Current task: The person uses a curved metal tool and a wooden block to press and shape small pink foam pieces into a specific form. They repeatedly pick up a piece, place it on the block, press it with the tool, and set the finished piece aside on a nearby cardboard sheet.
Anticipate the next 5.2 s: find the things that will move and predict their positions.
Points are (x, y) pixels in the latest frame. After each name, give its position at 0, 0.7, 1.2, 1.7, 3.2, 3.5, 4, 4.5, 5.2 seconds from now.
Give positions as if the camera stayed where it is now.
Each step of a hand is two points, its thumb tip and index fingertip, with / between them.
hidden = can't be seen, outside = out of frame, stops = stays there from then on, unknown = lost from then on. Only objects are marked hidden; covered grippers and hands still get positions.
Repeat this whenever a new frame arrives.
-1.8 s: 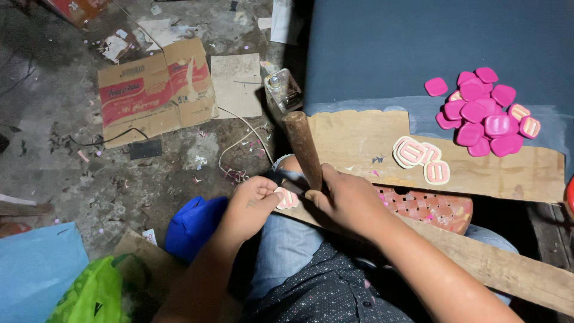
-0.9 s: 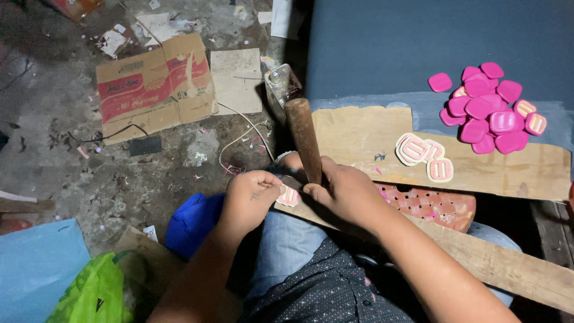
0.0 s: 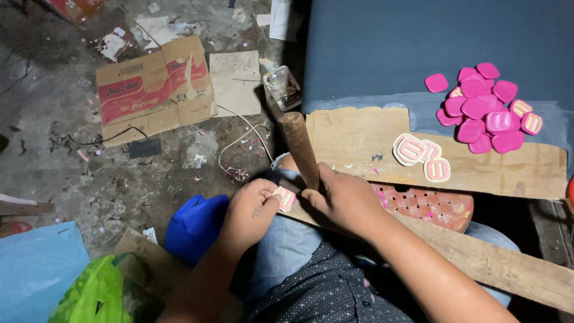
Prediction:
wooden-handled hammer with curved metal head: (304, 158) (303, 152) (303, 154) (306, 157) (301, 150) (295, 152) (293, 152) (292, 153) (309, 161)
right hand: (307, 195)/(317, 177) (304, 193)/(313, 172) (304, 196)/(314, 175) (307, 198)/(318, 179) (299, 193)/(308, 170) (303, 193)/(312, 173) (299, 192)/(309, 174) (299, 194)/(310, 176) (303, 200)/(317, 181)

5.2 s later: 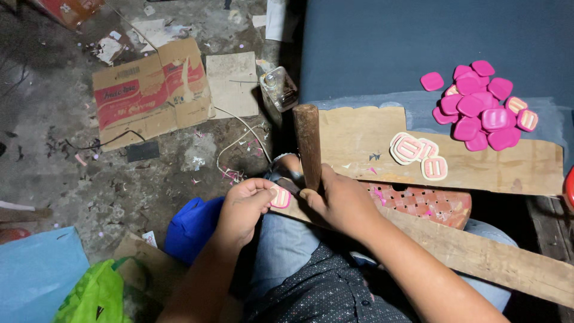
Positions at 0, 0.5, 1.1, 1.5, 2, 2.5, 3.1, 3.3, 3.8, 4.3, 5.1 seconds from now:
wooden-handled hammer with curved metal head: (309, 155) (306, 160) (300, 179) (299, 177) (286, 165) (266, 180) (471, 275) (443, 283) (415, 251) (414, 260) (414, 249)
pink and cream foam piece: (280, 197) (281, 199) (283, 209) (284, 212) (278, 212) (273, 215) (354, 230) (367, 231) (370, 232) (367, 232) (371, 241)
left hand: (274, 190)/(276, 189) (277, 191)/(280, 188) (279, 199)/(280, 198) (277, 201)/(275, 201) (280, 212)/(281, 208) (273, 210)/(266, 212) (354, 233)/(348, 228) (367, 230)/(364, 225) (369, 245)/(367, 234) (366, 246)/(366, 235) (371, 262)/(368, 240)
right hand: (305, 194)/(317, 175) (301, 197)/(315, 182) (304, 211)/(318, 196) (304, 215)/(318, 198) (294, 205)/(309, 187) (289, 212)/(299, 192) (461, 252)/(442, 229) (480, 276)/(449, 261) (415, 266)/(404, 263) (403, 268)/(405, 241) (408, 267)/(411, 246)

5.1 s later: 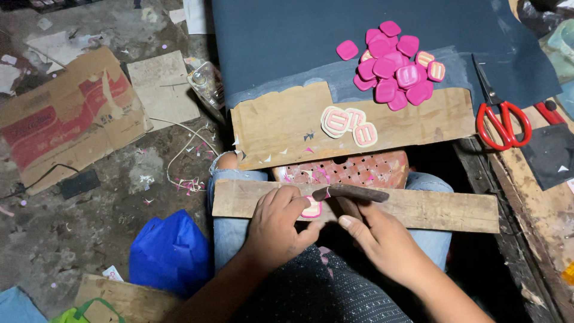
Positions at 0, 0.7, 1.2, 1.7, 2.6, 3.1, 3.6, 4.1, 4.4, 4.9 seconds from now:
wooden-handled hammer with curved metal head: (350, 205) (343, 201) (360, 179) (361, 187) (363, 185) (363, 192) (343, 194) (331, 191) (324, 193) (372, 196)
pink and cream foam piece: (310, 207) (311, 206) (308, 204) (311, 204) (308, 204) (306, 202) (305, 204) (301, 203) (300, 205) (297, 210)
left hand: (314, 226)/(307, 207) (309, 219)/(308, 210) (304, 220)/(306, 208) (316, 218)/(313, 206) (306, 222)/(307, 214) (308, 220)/(305, 209) (303, 219)/(303, 209) (297, 221)/(302, 213) (299, 221)/(302, 214) (301, 230)/(298, 216)
right hand: (347, 221)/(348, 203) (344, 219)/(346, 210) (359, 194)/(355, 175) (360, 209)/(358, 187) (358, 208)/(356, 192) (363, 215)/(360, 195) (347, 218)/(346, 202) (338, 215)/(338, 199) (333, 217)/(333, 199) (366, 203)/(360, 180)

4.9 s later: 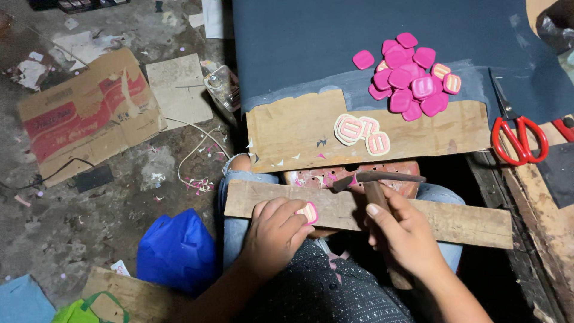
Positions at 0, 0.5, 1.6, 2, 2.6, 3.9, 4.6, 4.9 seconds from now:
wooden-handled hammer with curved metal head: (377, 205) (385, 224) (384, 208) (367, 206) (383, 205) (440, 237) stops
pink and cream foam piece: (307, 214) (308, 205) (314, 197) (324, 190) (345, 199) (447, 75) stops
pink and cream foam piece: (378, 144) (378, 144) (378, 144) (378, 144) (378, 144) (380, 154) (349, 202) (350, 226)
left hand: (310, 233)/(307, 219) (309, 205)/(312, 199) (313, 198)/(307, 189) (321, 196)/(322, 191) (337, 206)/(341, 201) (327, 205)/(327, 195) (350, 212)/(353, 204) (356, 228)/(362, 225)
right hand: (371, 211)/(366, 189) (381, 211)/(367, 192) (381, 203)/(372, 189) (367, 218)/(365, 198) (365, 212)/(362, 199) (373, 160)/(387, 155) (370, 205)/(369, 201) (376, 225)/(373, 224)

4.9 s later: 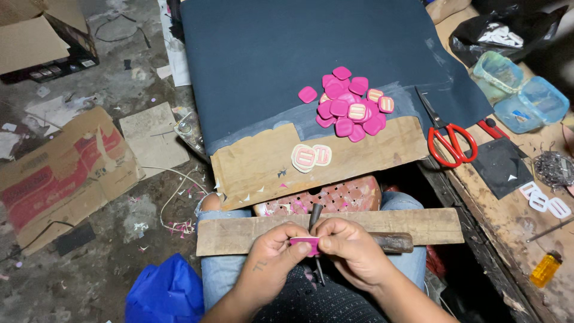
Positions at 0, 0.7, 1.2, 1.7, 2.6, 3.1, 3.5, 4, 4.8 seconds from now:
left hand: (306, 246)/(312, 243) (314, 254)/(312, 249) (307, 247)/(312, 245) (313, 249)/(310, 231) (308, 244)/(308, 238) (310, 246)/(313, 240) (307, 245)/(311, 239) (310, 251)/(313, 244) (302, 253)/(298, 237)
right hand: (321, 241)/(321, 241) (324, 239)/(324, 241) (327, 240)/(324, 246) (330, 233)/(328, 235) (327, 236)/(324, 240) (325, 238)/(322, 237) (321, 239)/(318, 241) (325, 238)/(322, 240) (321, 239)/(319, 241)

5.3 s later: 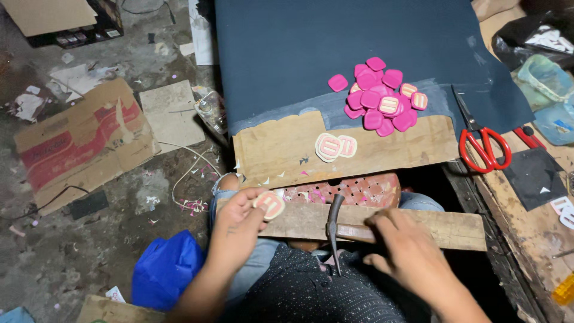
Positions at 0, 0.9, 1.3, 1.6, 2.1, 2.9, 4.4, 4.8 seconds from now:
wooden-handled hammer with curved metal head: (361, 233) (267, 167) (196, 155) (203, 164) (210, 173) (207, 177) (193, 171) (194, 175)
pink and cream foam piece: (268, 205) (217, 214) (217, 217) (217, 218) (215, 221) stops
left hand: (265, 206)/(268, 192) (215, 209)/(217, 206) (213, 214)/(216, 209) (210, 214)/(209, 207) (207, 216)/(209, 213) (207, 220)/(206, 214) (207, 221)/(211, 215) (207, 222)/(209, 220)
right hand: (368, 258)/(368, 221) (264, 207)/(283, 188) (223, 200)/(232, 175) (229, 207)/(244, 185) (229, 214)/(244, 195) (227, 216)/(241, 195) (219, 210)/(233, 188) (224, 214)/(232, 190)

